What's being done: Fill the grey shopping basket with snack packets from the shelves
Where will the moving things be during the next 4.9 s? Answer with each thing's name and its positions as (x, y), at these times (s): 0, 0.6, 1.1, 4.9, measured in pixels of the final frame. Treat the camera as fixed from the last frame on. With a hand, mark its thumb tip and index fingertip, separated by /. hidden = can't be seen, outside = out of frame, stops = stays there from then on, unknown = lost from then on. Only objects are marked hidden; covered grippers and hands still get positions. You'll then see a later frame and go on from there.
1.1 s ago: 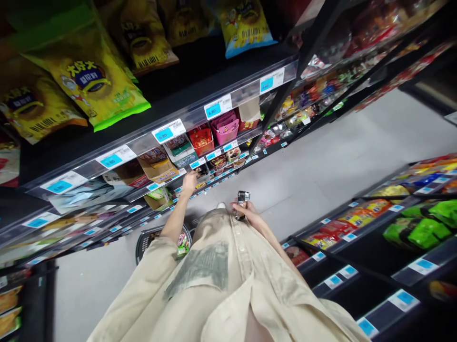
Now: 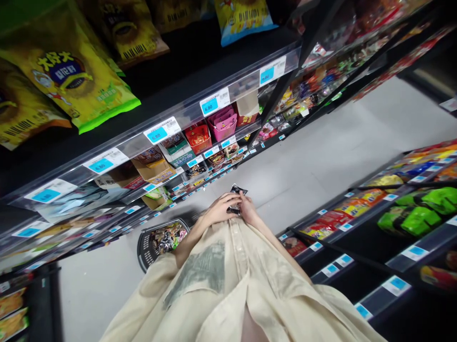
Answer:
small black snack packet: (236, 199) (222, 188) (192, 172) hidden
left hand: (238, 217)/(245, 204) (219, 197)/(225, 192) (194, 172)/(194, 170) (174, 298)/(175, 295)
right hand: (240, 189)/(235, 196) (228, 195)/(223, 194) (232, 197)/(228, 196) unknown

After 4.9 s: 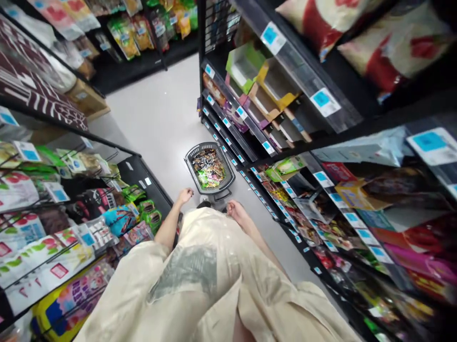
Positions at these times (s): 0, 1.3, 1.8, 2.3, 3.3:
grey shopping basket: (209, 170) (210, 164) (209, 161) (209, 161) (209, 164)
left hand: (197, 193)/(195, 191) (198, 175)/(193, 174) stops

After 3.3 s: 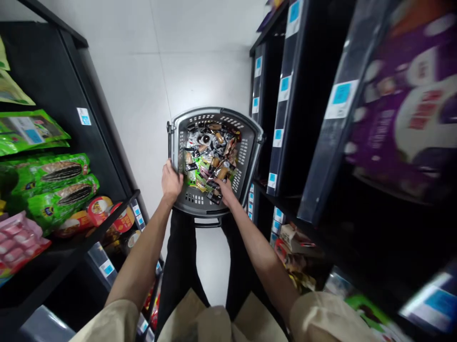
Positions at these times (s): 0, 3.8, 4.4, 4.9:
grey shopping basket: (213, 161) (212, 173) stops
left hand: (182, 172)/(171, 160) outside outside outside

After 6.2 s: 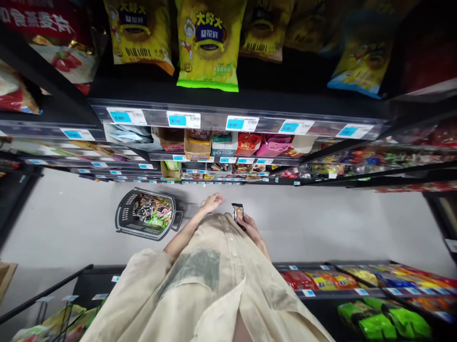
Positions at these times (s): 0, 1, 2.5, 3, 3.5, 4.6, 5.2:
black and tan snack packet: (239, 215) (220, 203) hidden hidden hidden hidden hidden
right hand: (235, 218)/(235, 212) (228, 204)/(222, 205) unknown

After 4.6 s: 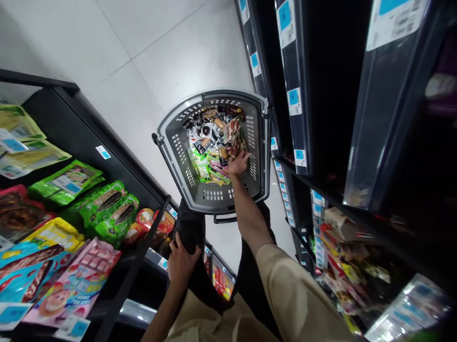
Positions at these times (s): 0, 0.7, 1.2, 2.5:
bunch of cream snack packets: (236, 150) (237, 160) (227, 193) outside
right hand: (232, 158)/(238, 151) (241, 169)/(239, 163) (235, 195)/(237, 192) outside

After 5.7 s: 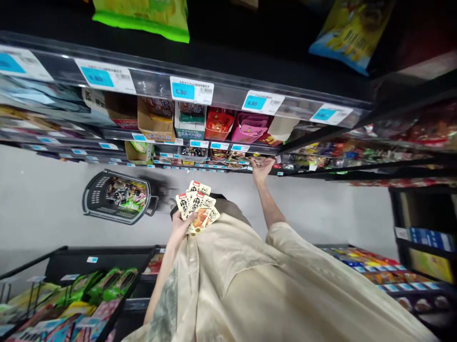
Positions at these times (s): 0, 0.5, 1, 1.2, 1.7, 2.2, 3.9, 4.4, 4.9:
bunch of cream snack packets: (197, 207) (209, 204) (210, 205) (206, 207) (207, 206) (206, 203) (218, 198) (213, 199) (208, 200)
left hand: (198, 216)/(191, 209) (212, 212)/(204, 207) (211, 211)/(204, 206) (208, 211)/(201, 208) (208, 211)/(201, 208) (208, 208)/(200, 205) (210, 212)/(203, 206) unknown
right hand: (252, 159)/(266, 160) (251, 158)/(258, 159) (251, 158)/(255, 159) (255, 158)/(261, 160) (252, 159)/(252, 159) (232, 177)/(227, 177) (227, 185)/(226, 178) unknown

